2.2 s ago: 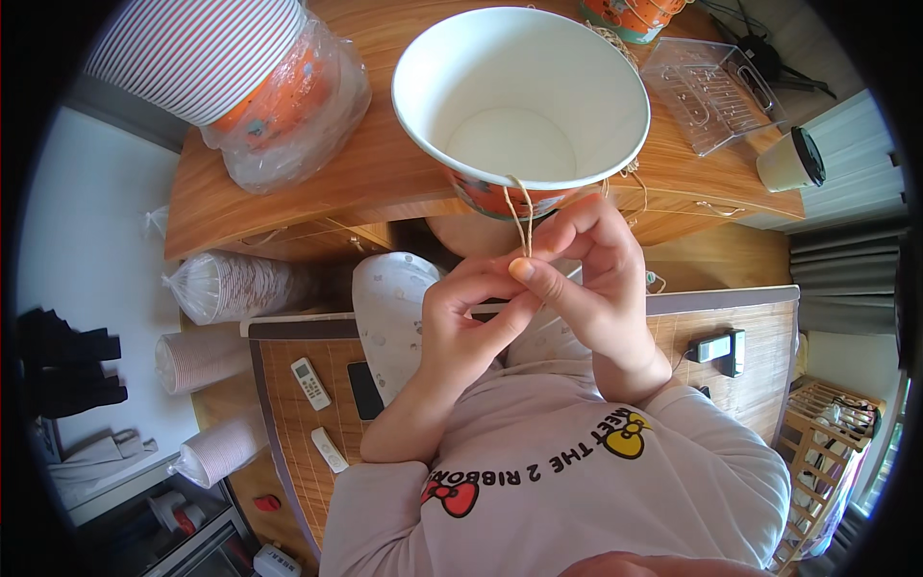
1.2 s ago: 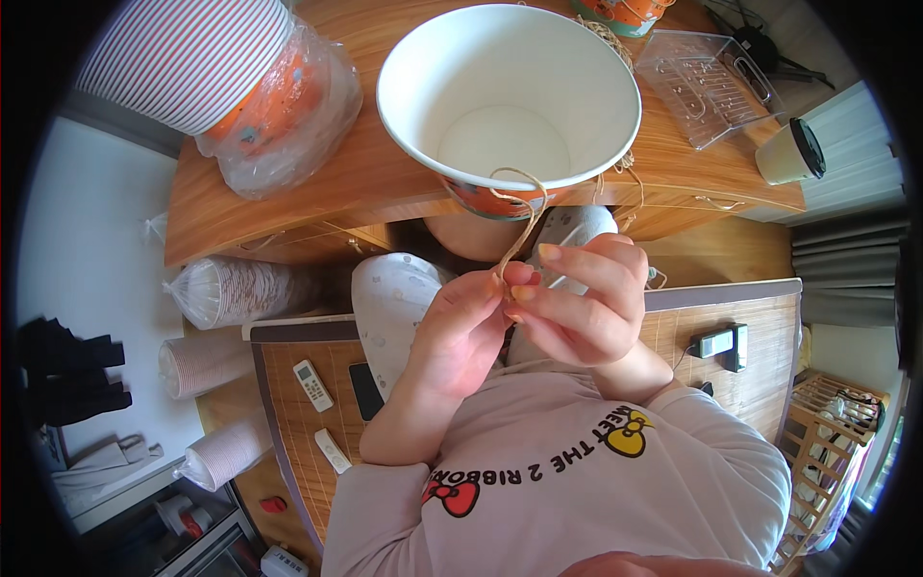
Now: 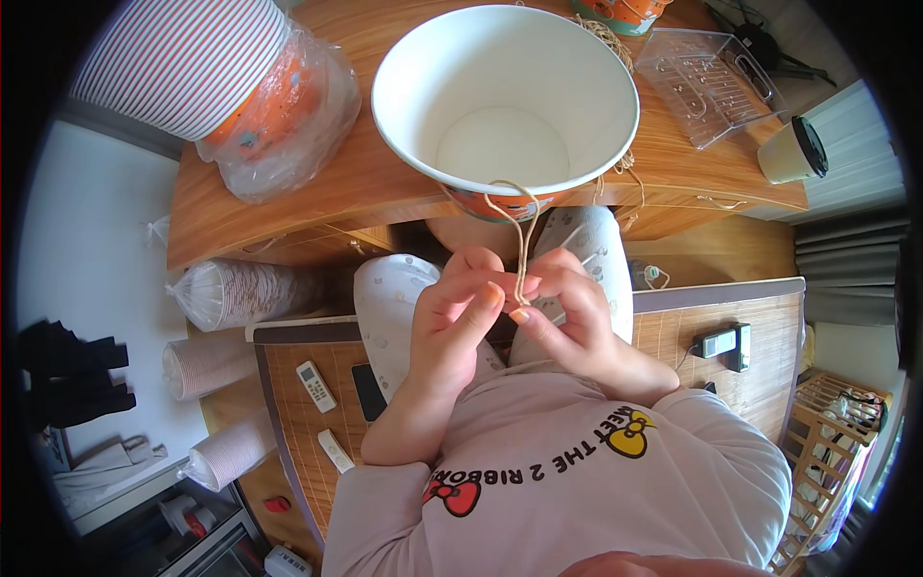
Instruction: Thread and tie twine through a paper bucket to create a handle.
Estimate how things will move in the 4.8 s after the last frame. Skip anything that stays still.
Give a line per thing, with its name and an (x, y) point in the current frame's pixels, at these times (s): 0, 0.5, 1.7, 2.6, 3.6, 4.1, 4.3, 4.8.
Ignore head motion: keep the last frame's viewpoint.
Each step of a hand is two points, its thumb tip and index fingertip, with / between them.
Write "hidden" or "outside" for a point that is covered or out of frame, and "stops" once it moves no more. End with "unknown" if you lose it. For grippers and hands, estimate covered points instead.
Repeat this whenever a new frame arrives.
orange Halloween paper bucket: (505, 113) (505, 113) (505, 113) (506, 117) (515, 211) (514, 219) (514, 221) (499, 192)
piece of twine: (522, 260) (521, 264) (518, 262) (528, 253) (528, 334) (530, 338) (530, 341) (483, 323)
left hand: (493, 295)/(520, 288) (530, 314)/(531, 299) (530, 308)/(536, 288) (498, 248)/(519, 228) (535, 355)/(530, 305) (540, 355)/(540, 322) (540, 357)/(541, 324) (489, 345)/(452, 279)
right hand: (511, 319)/(519, 295) (523, 313)/(526, 298) (542, 329)/(547, 325) (551, 292)/(556, 290) (575, 126)/(571, 81) (539, 117)/(542, 100) (542, 118)/(549, 104) (625, 165)/(638, 135)

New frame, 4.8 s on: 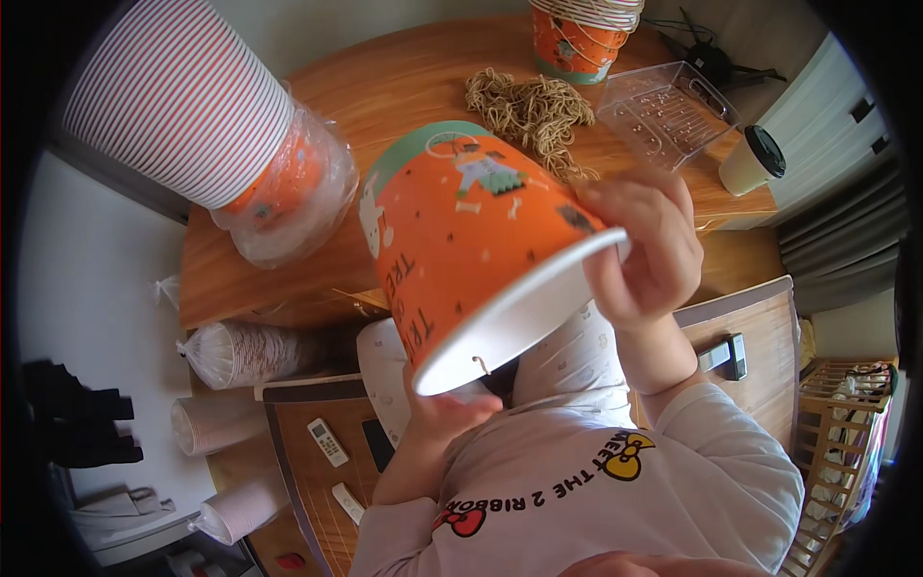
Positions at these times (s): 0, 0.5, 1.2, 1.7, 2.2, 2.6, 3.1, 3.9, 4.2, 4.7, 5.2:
orange Halloween paper bucket: (483, 252) (457, 272) (455, 287) (457, 289) (459, 285) (462, 277) (463, 257) (368, 228) (390, 217) (501, 302) (515, 341)
piece of twine: (482, 365) hidden hidden hidden hidden hidden hidden hidden (462, 372) (541, 365) (548, 355)
left hand: (488, 384)/(452, 329) (453, 334)/(418, 292) (432, 337)/(400, 297) (424, 334)/(406, 309) (424, 331)/(419, 318) (423, 325)/(418, 310) (426, 333)/(420, 315) (403, 327)/(389, 288) (410, 317)/(422, 298) (399, 343)/(400, 345) (428, 341)/(415, 367)
right hand: (580, 217)/(585, 193) (565, 359)/(557, 318) (540, 391)/(546, 374) (545, 394)/(551, 371) (543, 379)/(547, 360) (544, 357)/(553, 348) (618, 257)/(628, 255) (554, 298)/(546, 277) (470, 421)/(457, 400) (716, 327)/(678, 331) (705, 291)/(683, 317)

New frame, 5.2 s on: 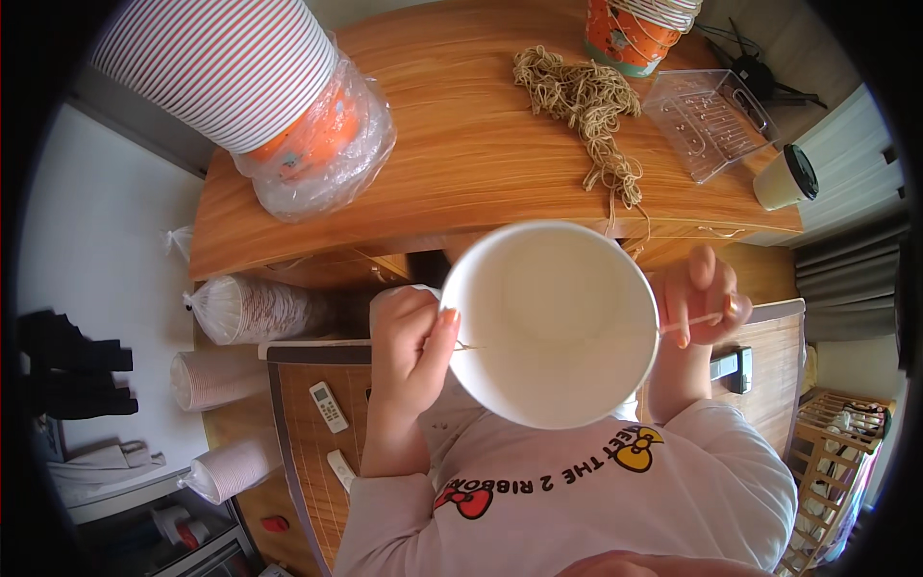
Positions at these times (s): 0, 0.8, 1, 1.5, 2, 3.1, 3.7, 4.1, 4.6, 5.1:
orange Halloween paper bucket: (548, 320) (553, 307) (587, 177) (553, 157) (556, 153) (548, 148) stops
piece of twine: (577, 339) (588, 319) (626, 212) (570, 216) (568, 200) (579, 213) (594, 219) (605, 217) (599, 211) (599, 210)
left hand: (456, 310)/(438, 337) (389, 303)/(417, 291) (449, 304)/(435, 277) (563, 345)/(560, 302) (368, 320)/(364, 310) (585, 331)/(611, 313) (455, 291)/(490, 312) (485, 306)/(496, 344) (511, 331)/(538, 344) (516, 326)/(527, 333)
right hand: (739, 296)/(712, 320) (732, 357)/(697, 353) (700, 362)/(672, 354) (592, 357)/(595, 338) (605, 324)/(596, 318) (584, 317)/(579, 305) (580, 318)/(588, 309) (612, 328)/(655, 300) (546, 333)/(569, 297) (541, 346)/(579, 297)

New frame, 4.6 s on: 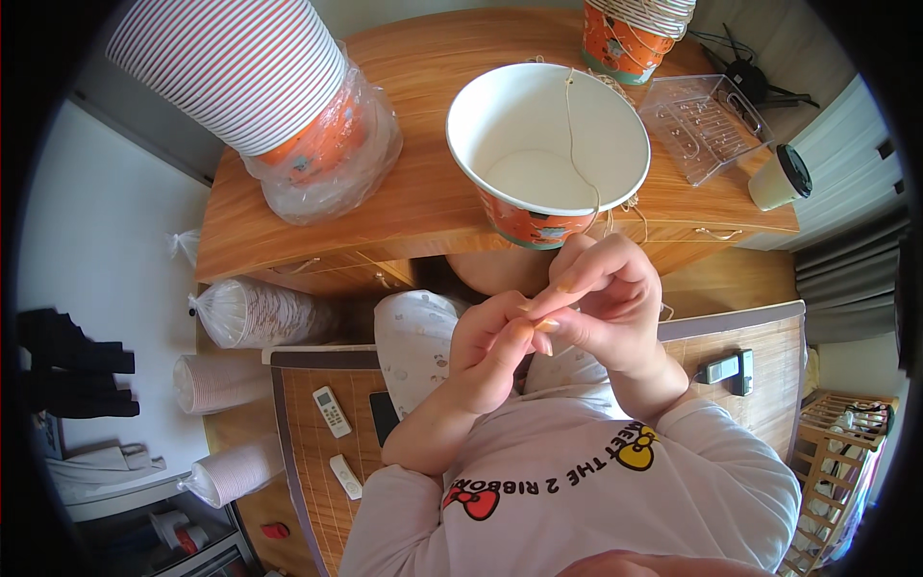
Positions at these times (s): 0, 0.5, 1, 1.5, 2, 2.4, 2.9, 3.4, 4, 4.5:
orange Halloween paper bucket: (547, 153) (547, 153) (547, 153) (548, 149) (551, 145) (537, 148) (539, 141) (529, 138) stops
piece of twine: (594, 209) (595, 209) (574, 153) (577, 153) (583, 149) (561, 162) (562, 147) (558, 139) (574, 161) (581, 182)
left hand: (514, 324)/(539, 338) (518, 320)/(529, 328) (492, 227)/(509, 248) (501, 219)/(520, 235) (517, 221)/(524, 233) (506, 244)/(503, 243) (505, 257)/(497, 240) (499, 245)/(508, 227) (482, 221)/(524, 216) (506, 240)/(524, 231)
right hand: (547, 325)/(568, 289) (542, 336)/(577, 288) (580, 231)/(552, 201) (572, 239)/(537, 203) (554, 237)/(527, 191) (550, 248)/(514, 209) (553, 241)/(509, 168) (548, 237)/(520, 156) (540, 272)/(530, 243) (551, 301)/(542, 287)

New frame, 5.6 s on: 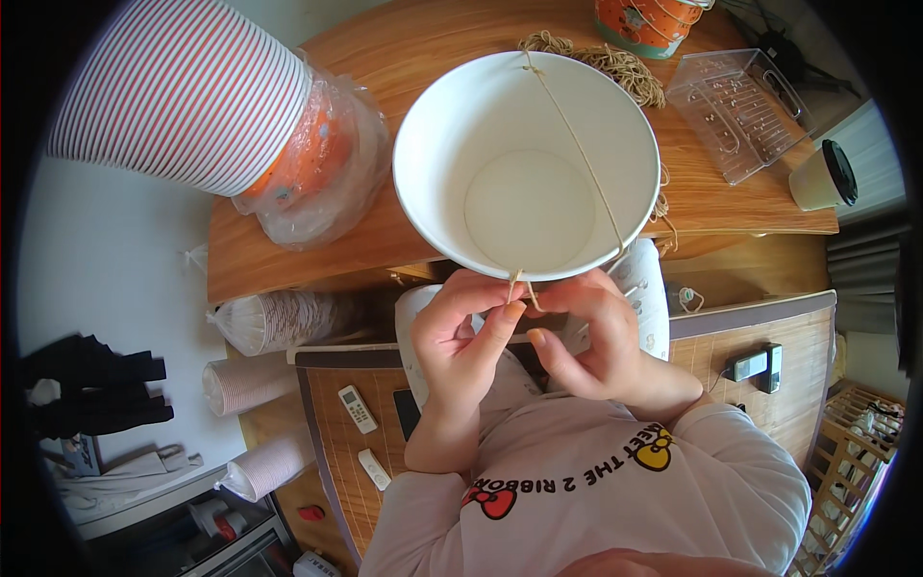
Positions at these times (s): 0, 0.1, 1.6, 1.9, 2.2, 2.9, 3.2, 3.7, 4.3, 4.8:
left hand: (519, 305)/(510, 295) (521, 311)/(516, 300) (526, 328)/(525, 309) (523, 316)/(511, 307) (515, 307)/(499, 304) (512, 301)/(492, 299) (504, 311)/(490, 306) (505, 310)/(489, 299) (502, 310)/(492, 305) (496, 307)/(489, 302)
right hand: (537, 330)/(545, 304) (536, 338)/(544, 316) (539, 328)/(552, 310) (536, 325)/(545, 308) (539, 326)/(526, 312) (513, 311)/(541, 292) (515, 298)/(507, 293) (520, 304)/(535, 291) (516, 305)/(547, 314) (522, 306)/(563, 320)

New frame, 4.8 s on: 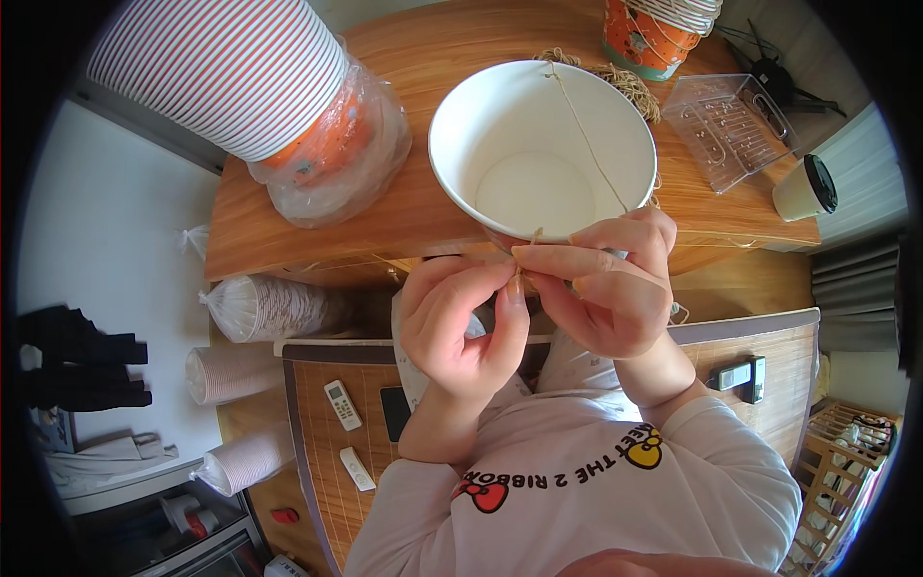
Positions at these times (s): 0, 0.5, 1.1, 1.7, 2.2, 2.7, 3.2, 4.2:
left hand: (511, 276)/(506, 268) (511, 274)/(507, 271) (523, 283)/(511, 281) (521, 285)/(509, 277) (530, 290)/(518, 283) stops
right hand: (534, 276)/(576, 279) (544, 275)/(592, 296) (545, 275)/(585, 289) (547, 289)/(564, 286) (546, 284)/(556, 274) (546, 285)/(555, 267) (553, 281)/(595, 295) (560, 281)/(600, 277)

